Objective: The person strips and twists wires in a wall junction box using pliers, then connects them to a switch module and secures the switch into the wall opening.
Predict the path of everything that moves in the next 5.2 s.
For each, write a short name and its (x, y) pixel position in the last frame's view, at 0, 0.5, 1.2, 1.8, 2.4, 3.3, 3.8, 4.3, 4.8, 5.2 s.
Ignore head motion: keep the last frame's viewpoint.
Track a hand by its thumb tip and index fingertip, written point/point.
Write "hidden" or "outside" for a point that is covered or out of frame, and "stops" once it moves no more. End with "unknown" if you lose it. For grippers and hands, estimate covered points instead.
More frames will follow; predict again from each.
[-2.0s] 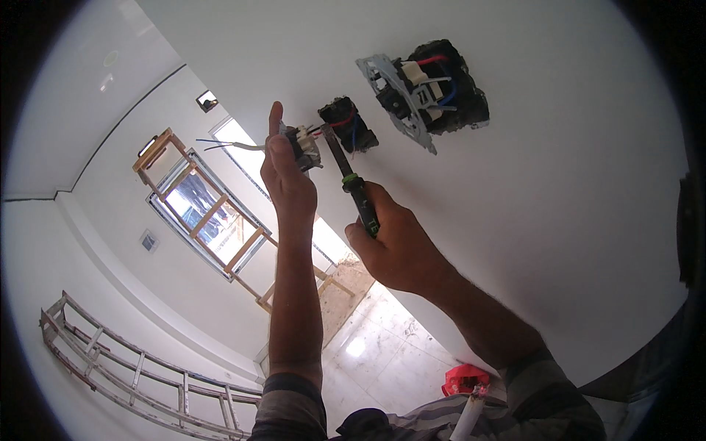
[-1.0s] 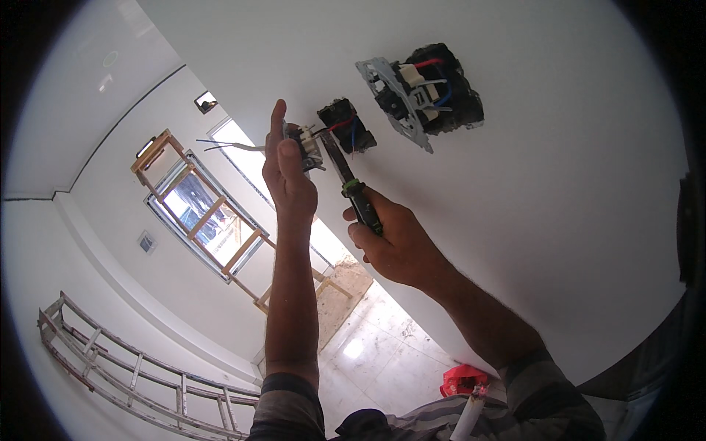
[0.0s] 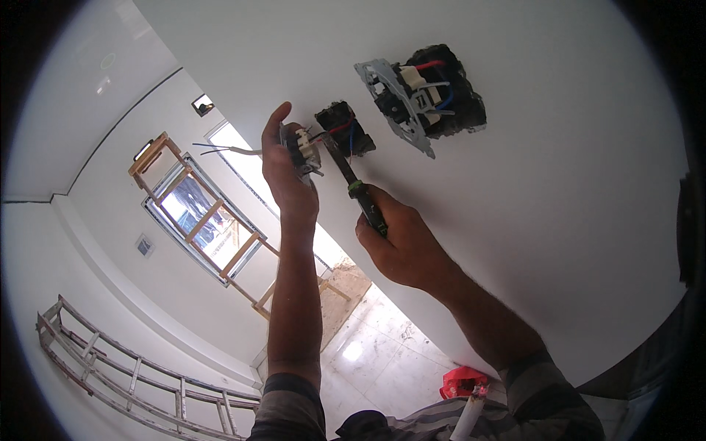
green and black pliers: (356, 189) (355, 190) (355, 191) (353, 192) (368, 207) (386, 216) (377, 198) (332, 197) (383, 205) (395, 165)
left hand: (258, 142)/(284, 108) (266, 133)/(292, 115) (269, 133)/(298, 112) (279, 139)/(282, 109) (319, 169)/(285, 138) (302, 152)/(288, 134) (278, 137)/(288, 127) (262, 133)/(284, 127) (274, 134)/(290, 127) (296, 124)/(301, 116)
right hand: (364, 227)/(358, 195) (362, 230)/(362, 195) (365, 234)/(362, 199) (358, 228)/(357, 199) (374, 245)/(367, 217) (389, 255)/(383, 234) (384, 236)/(379, 206) (327, 240)/(327, 233) (401, 245)/(407, 231) (422, 200)/(437, 203)

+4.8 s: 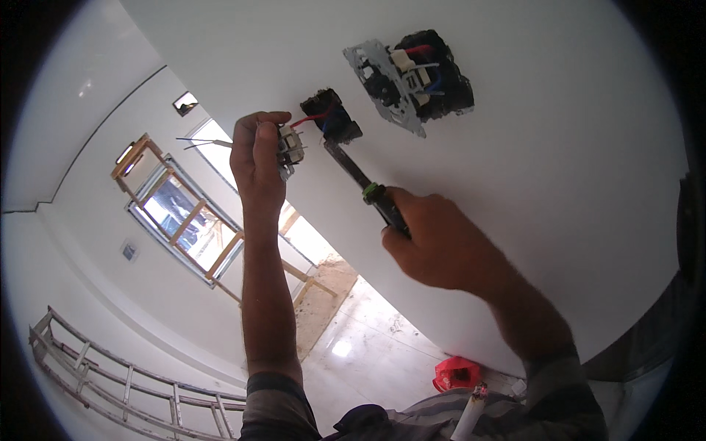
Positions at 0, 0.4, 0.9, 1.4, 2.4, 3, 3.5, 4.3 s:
green and black pliers: (373, 193) (385, 153) (383, 173) (370, 180) (355, 185) (353, 188) (344, 190) (337, 192)
switch module with metal frame: (288, 148) (301, 139) (307, 139) (296, 140) (288, 149) (284, 149) (281, 150) (286, 153)
left hand: (262, 124)/(278, 118) (285, 113)/(290, 106) (292, 114)/(298, 109) (271, 115)/(288, 110) (250, 123)/(279, 116) (242, 122)/(276, 117) (241, 124)/(276, 120) (238, 138)/(273, 126)
right hand: (392, 233)/(397, 219) (413, 186)/(428, 189) (392, 208)/(395, 208) (372, 218)/(369, 206) (357, 225)/(340, 199) (361, 227)/(339, 196) (349, 226)/(334, 203) (342, 226)/(341, 196)

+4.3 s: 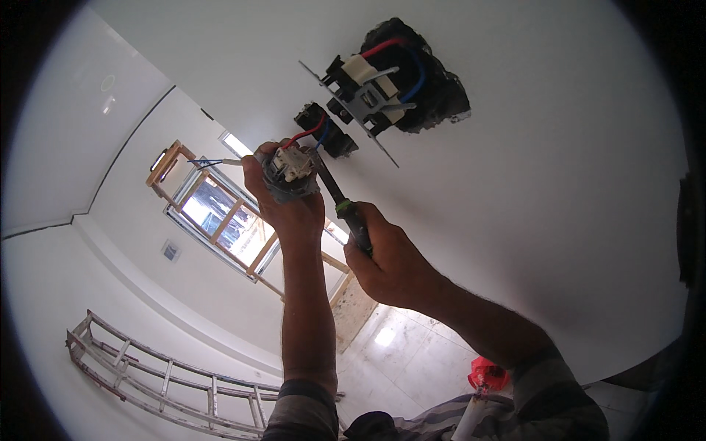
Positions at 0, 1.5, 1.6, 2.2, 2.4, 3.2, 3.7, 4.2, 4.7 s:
green and black pliers: (344, 207) (346, 208) (347, 207) (356, 198) (355, 198) (362, 197) (455, 225) (508, 316) (544, 416)
switch module with metal frame: (289, 171) (293, 169) (292, 168) (292, 165) (295, 162) (255, 144) (189, 282) (245, 223) (199, 290)
left hand: (237, 163)/(272, 145) (244, 168)/(269, 147) (245, 167)/(270, 145) (248, 162)/(275, 144) (255, 158)/(278, 142) (304, 104)/(290, 113) (294, 152)/(294, 129) (345, 133)/(321, 132) (323, 154)/(313, 140)
right hand: (350, 243)/(350, 210) (351, 245)/(350, 211) (350, 244)/(349, 211) (364, 234)/(360, 209) (364, 234)/(359, 208) (358, 255)/(344, 224) (413, 305)/(414, 264) (468, 364)/(473, 340) (514, 435)/(515, 432)

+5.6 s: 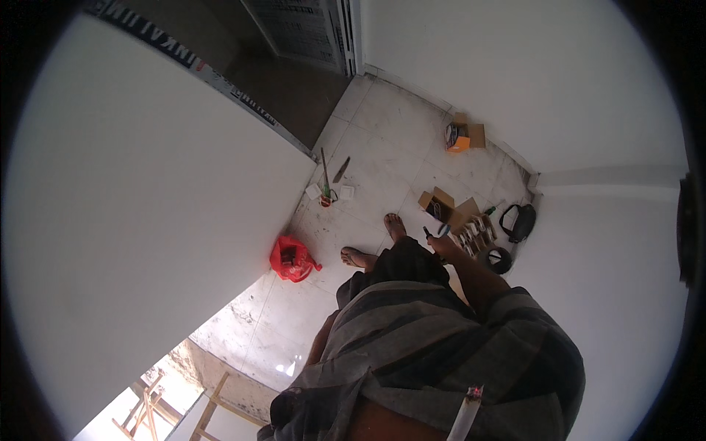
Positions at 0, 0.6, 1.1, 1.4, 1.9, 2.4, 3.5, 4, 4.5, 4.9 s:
green and black pliers: (429, 236) (410, 224) (373, 195) (365, 188) stops
lit cigarette: (464, 417) (464, 417) (464, 417) (464, 417) (464, 417) (464, 417) hidden hidden (368, 306) (388, 313)
left hand: (358, 308)/(352, 303) (384, 307)/(357, 301) (373, 301)/(343, 295) (371, 298)/(341, 295) (371, 290)/(361, 285) (352, 273)/(345, 273) (341, 326)/(342, 329) (305, 317)/(309, 318) (307, 321)/(310, 322) (307, 322)/(309, 324)
right hand: (422, 241)/(426, 245) (407, 232)/(417, 232) (374, 202)/(377, 197) (376, 205)/(378, 204) (384, 202)/(385, 198) unknown

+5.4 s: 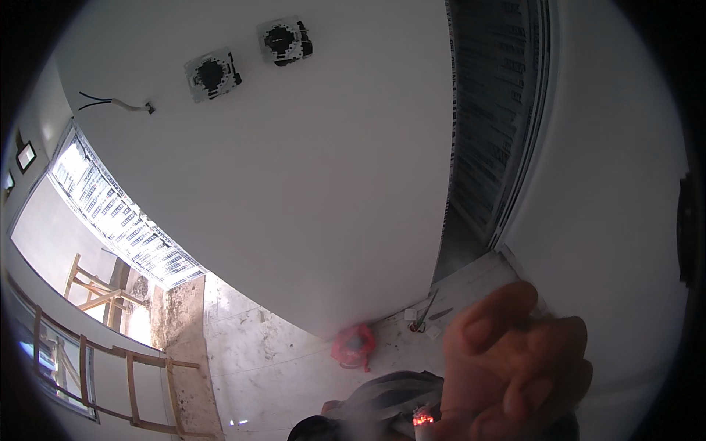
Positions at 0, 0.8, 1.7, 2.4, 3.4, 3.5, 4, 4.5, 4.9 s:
switch module with metal frame: (211, 75) (211, 75) (205, 78) (224, 61) (233, 55) (237, 54) (236, 50) (232, 52) (231, 55)
left hand: (344, 387)/(341, 391) (336, 338)/(338, 338) (267, 145)/(284, 134) (258, 125)/(270, 105) (255, 84)/(250, 71) (253, 76)/(251, 64) (260, 71)/(243, 59) (253, 69)/(246, 57) (252, 70)/(245, 51)
right hand: outside/(466, 423) (462, 365)/(467, 362) (213, 92)/(244, 61) (215, 80)/(250, 43) (244, 72)/(236, 30) (251, 70)/(237, 29) (250, 76)/(234, 23) (241, 79)/(235, 26) (242, 82)/(234, 32)

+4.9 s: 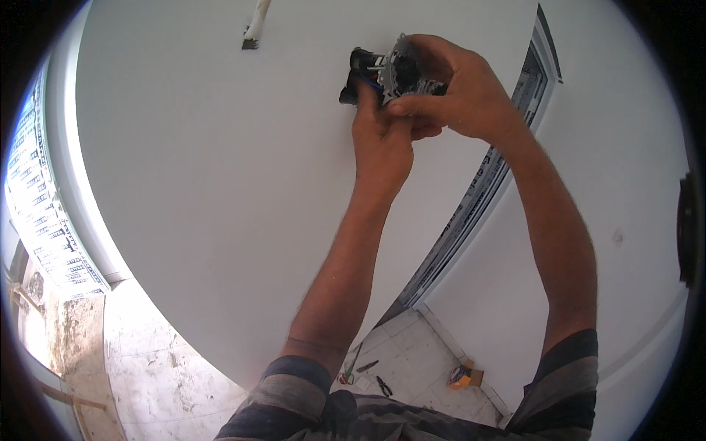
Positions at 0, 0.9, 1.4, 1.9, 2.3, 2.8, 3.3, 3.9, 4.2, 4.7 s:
switch module with metal frame: (402, 71) (399, 63) (403, 61) (405, 68) (405, 77) (399, 87) (400, 79) (391, 81) (369, 94) (359, 105)
left hand: (406, 105)/(397, 73) (402, 94)/(375, 61) (403, 90)/(393, 63) (381, 87)/(393, 75) (384, 96)/(379, 65) (376, 97)/(378, 67) (369, 100)/(383, 90) (379, 93)/(356, 68) (352, 111)/(345, 90) (336, 117)/(328, 93)
right hand: (394, 111)/(406, 45) (395, 102)/(403, 38) (394, 102)/(408, 34) (402, 105)/(413, 40) (402, 115)/(411, 44) (401, 118)/(401, 54) (402, 96)/(413, 44) (411, 82)/(393, 78) (389, 97)/(382, 89) (384, 112)/(382, 100)

